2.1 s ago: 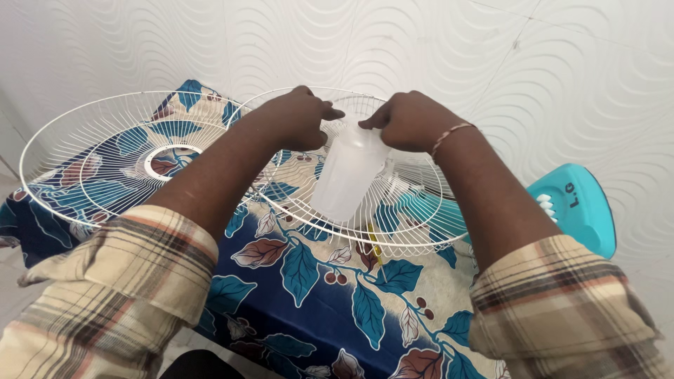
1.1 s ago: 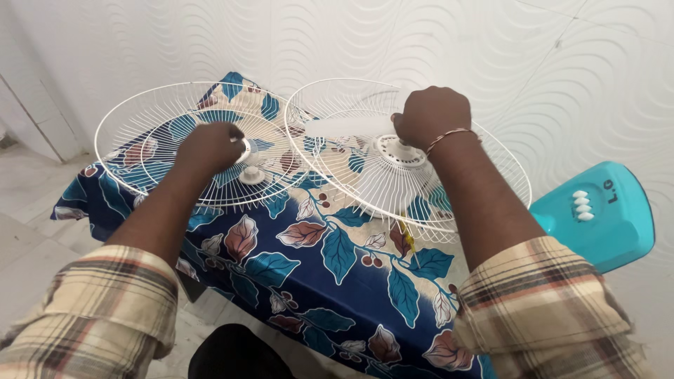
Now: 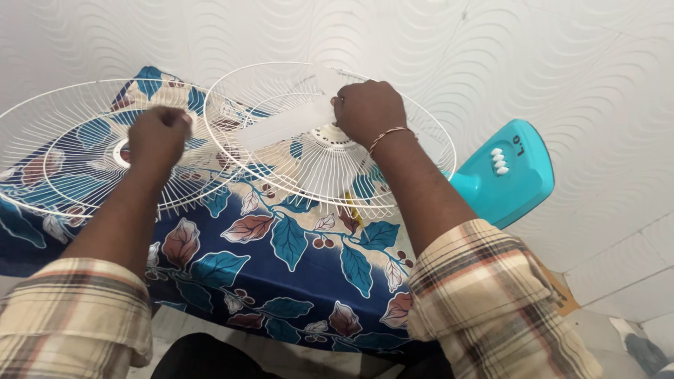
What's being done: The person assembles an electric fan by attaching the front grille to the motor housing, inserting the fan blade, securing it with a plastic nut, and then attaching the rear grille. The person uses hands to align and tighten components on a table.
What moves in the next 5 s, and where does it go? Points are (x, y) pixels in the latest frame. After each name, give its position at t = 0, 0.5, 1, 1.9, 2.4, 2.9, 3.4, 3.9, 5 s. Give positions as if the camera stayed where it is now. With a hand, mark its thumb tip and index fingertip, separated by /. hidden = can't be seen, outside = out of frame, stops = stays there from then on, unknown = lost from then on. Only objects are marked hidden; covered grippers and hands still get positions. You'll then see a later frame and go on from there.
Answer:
translucent plastic fan blade: (326, 109) (326, 114) (331, 107) (338, 110) stops
white plastic blade nut: (184, 122) (208, 25) (340, 64) (350, 90) (347, 90) (341, 98) (349, 88) (347, 94) (348, 100)
left hand: (187, 118)/(182, 116) (204, 23)/(201, 7) (343, 64)/(337, 40) (346, 119)/(330, 92) (349, 120)/(333, 72) (350, 121)/(337, 81) (350, 123)/(333, 72) (351, 122)/(341, 79) (352, 124)/(331, 87)
right hand: (336, 100)/(346, 110) (334, 107)/(344, 107) (344, 86)/(345, 58) (347, 95)/(351, 85) (346, 104)/(345, 78) (344, 104)/(347, 88) (356, 87)/(346, 80) (356, 93)/(345, 85) (354, 104)/(362, 74)

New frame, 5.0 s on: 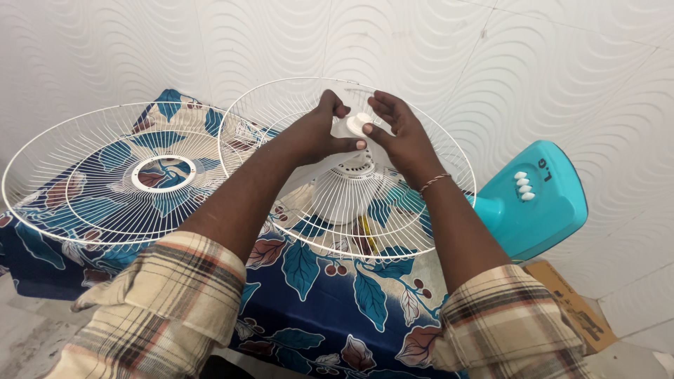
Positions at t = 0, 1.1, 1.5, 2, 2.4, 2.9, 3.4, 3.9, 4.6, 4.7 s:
translucent plastic fan blade: (352, 133) (354, 134) (353, 134) (350, 132) (349, 133) (350, 134) (354, 142) (361, 152) (358, 147) (359, 143)
left hand: (365, 148)/(344, 109) (366, 151)/(344, 119) (365, 150)/(343, 104) (364, 150)/(347, 97) (359, 152)/(341, 89) (356, 151)/(338, 78) (374, 151)/(356, 125) (375, 190)/(353, 98) (311, 131)/(319, 101) (302, 126)/(321, 89)
right hand: (366, 128)/(375, 96) (370, 126)/(379, 91) (366, 127)/(378, 90) (361, 128)/(377, 91) (354, 128)/(381, 95) (362, 128)/(367, 101) (366, 134)/(371, 119) (356, 124)/(377, 130) (349, 118)/(366, 122) (349, 116)/(367, 121)

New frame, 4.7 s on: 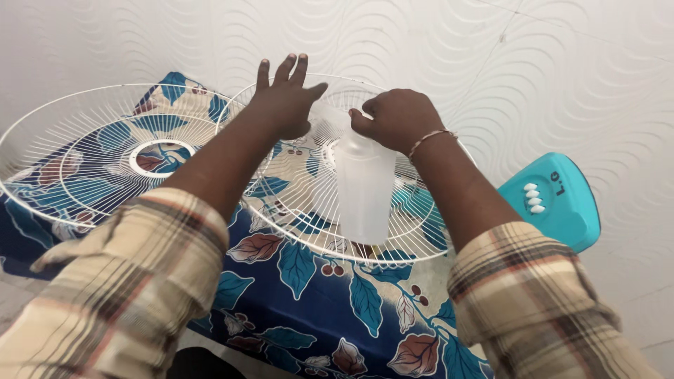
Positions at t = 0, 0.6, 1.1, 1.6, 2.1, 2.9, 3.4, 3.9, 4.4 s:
translucent plastic fan blade: (361, 144) (362, 142) (355, 136) (362, 143) (347, 145) (361, 138) stops
left hand: (304, 123)/(326, 86) (319, 142)/(332, 85) (318, 100)/(315, 97) (392, 89)/(374, 105) (421, 99)/(386, 102) (362, 167)/(360, 107) (360, 160)/(347, 106) (353, 159)/(343, 111) (351, 160)/(343, 107)
right hand: (353, 115)/(372, 122) (357, 108)/(386, 128) (356, 106)/(385, 126) (350, 109)/(370, 119) (345, 117)/(354, 101) (358, 114)/(389, 135) (368, 126)/(369, 112) (372, 128)/(358, 115) (353, 128)/(368, 115)

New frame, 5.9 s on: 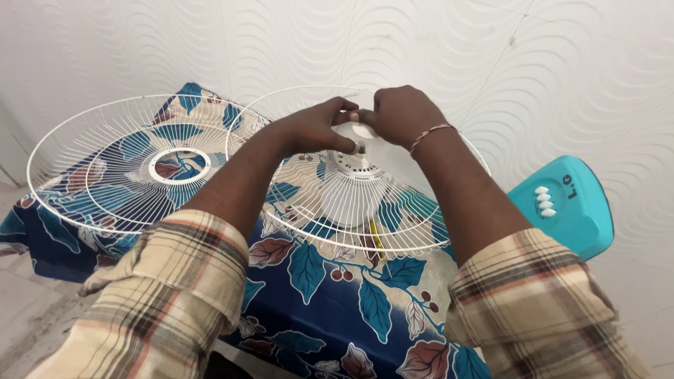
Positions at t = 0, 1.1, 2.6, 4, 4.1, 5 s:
white plastic blade nut: (363, 127) (370, 123) (373, 124) (385, 128) hidden hidden
left hand: (352, 155)/(355, 112) (357, 138)/(355, 105) (368, 132)/(378, 102) (384, 133)/(360, 127) (385, 135)/(358, 128) (387, 129)/(364, 117)
right hand: (354, 120)/(385, 120) (356, 131)/(381, 118) (363, 161)/(376, 115) (353, 167)/(389, 142) (355, 166)/(388, 141) (358, 161)/(399, 142)

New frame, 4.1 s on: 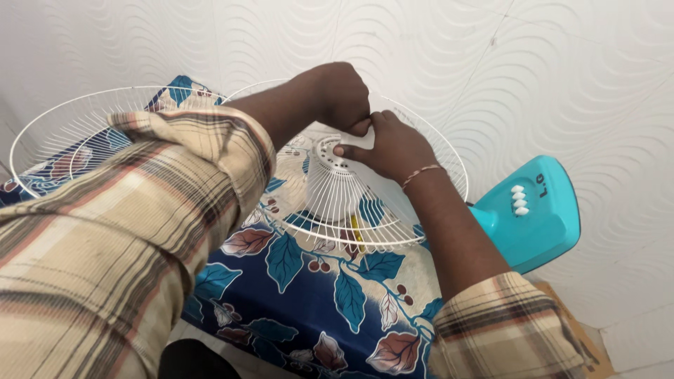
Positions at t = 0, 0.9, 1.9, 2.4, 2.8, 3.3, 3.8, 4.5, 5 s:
translucent plastic fan blade: (359, 139) (359, 138) (362, 135) (357, 155) (357, 144) (349, 137) (341, 141) (347, 127) (344, 122)
left hand: (364, 127)/(339, 120) (368, 122)/(346, 110) (373, 116)/(343, 115) (356, 115)/(348, 112) (372, 119)/(345, 116) (359, 152)/(334, 130) (356, 154)/(332, 71) (345, 154)/(342, 108) (323, 144)/(333, 74)
right hand: (333, 155)/(368, 133) (337, 150)/(378, 134) (333, 150)/(370, 135) (345, 148)/(378, 135) (333, 150)/(378, 140) (355, 95)/(378, 128) (341, 107)/(367, 129) (354, 102)/(373, 114) (350, 103)/(374, 118)

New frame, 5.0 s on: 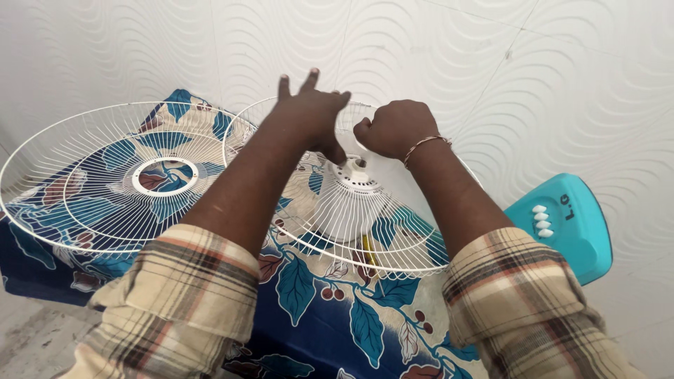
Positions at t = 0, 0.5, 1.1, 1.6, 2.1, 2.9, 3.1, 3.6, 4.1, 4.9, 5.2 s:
translucent plastic fan blade: (359, 143) (366, 153) (355, 147) (363, 155) (361, 152) (362, 154) (359, 155) (352, 155) (360, 154) stops
left hand: (339, 168)/(347, 95) (316, 147)/(331, 103) (337, 110)/(340, 109) (348, 143)/(335, 139) (334, 150)/(337, 137) (324, 137)/(345, 132) (324, 137)/(347, 130) (318, 129)/(350, 131) (323, 127)/(355, 129) (324, 134)/(350, 123) (240, 126)/(248, 114)
right hand: (364, 124)/(389, 139) (361, 124)/(388, 141) (360, 127)/(388, 146) (361, 131)/(374, 140) (372, 120)/(385, 134) (359, 123)/(388, 143) (352, 128)/(386, 143) (362, 125)/(376, 138) (366, 126)/(391, 139) (362, 128)/(392, 143) (358, 126)/(391, 137)

